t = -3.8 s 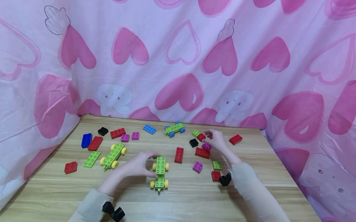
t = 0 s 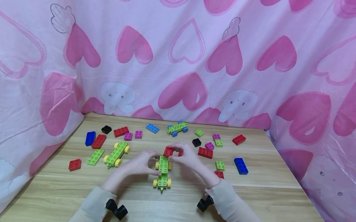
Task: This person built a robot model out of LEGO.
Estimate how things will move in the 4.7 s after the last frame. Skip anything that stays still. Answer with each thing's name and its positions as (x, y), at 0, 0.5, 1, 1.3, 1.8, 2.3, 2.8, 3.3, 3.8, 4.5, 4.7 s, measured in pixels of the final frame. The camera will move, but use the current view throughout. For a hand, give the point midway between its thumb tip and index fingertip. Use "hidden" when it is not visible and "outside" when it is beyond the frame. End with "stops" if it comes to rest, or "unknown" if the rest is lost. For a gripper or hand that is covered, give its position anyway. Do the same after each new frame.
small red square brick: (169, 152) (165, 156) stops
right hand: (168, 153) (164, 157) stops

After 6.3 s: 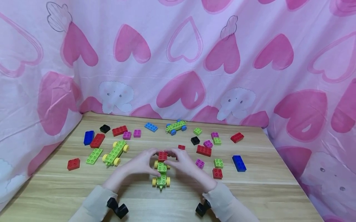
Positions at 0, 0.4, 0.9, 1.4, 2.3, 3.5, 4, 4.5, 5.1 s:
green yellow-wheeled car base with raised green plate: (162, 173) (162, 172) (165, 166) (167, 155) (167, 148) stops
small red square brick: (162, 156) (163, 155) (166, 150) (168, 139) (168, 134) stops
left hand: (163, 164) (163, 164) (166, 157) (169, 145) (169, 139) (168, 138) (163, 138) (145, 139) (123, 145)
right hand: (164, 157) (166, 155) (168, 150) (171, 140) (170, 134) stops

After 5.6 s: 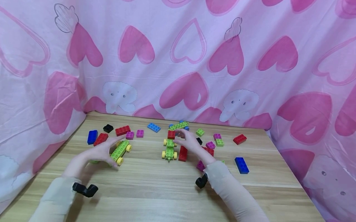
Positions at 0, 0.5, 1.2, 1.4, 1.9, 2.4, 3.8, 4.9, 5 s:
flat green car base with yellow wheels: (118, 152) (119, 152) (119, 152) (119, 152) (119, 152) (125, 152) (159, 174) (164, 177) (165, 177)
left hand: (121, 152) (122, 153) (122, 153) (122, 153) (122, 153) (127, 153) (163, 176) (169, 179) (169, 179)
right hand: (174, 136) (174, 136) (175, 135) (175, 135) (177, 135) (177, 136) (168, 173) (171, 172) (171, 172)

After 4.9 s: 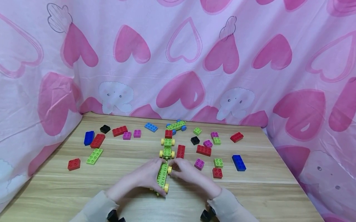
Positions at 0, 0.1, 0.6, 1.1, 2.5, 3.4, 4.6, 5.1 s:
magenta square brick: (199, 164) (199, 164) (199, 164) (199, 164) (199, 164) (190, 157) (166, 165) (165, 168)
right hand: (169, 171) (169, 171) (170, 171) (171, 169) (198, 165) (189, 160) (163, 168) (164, 170)

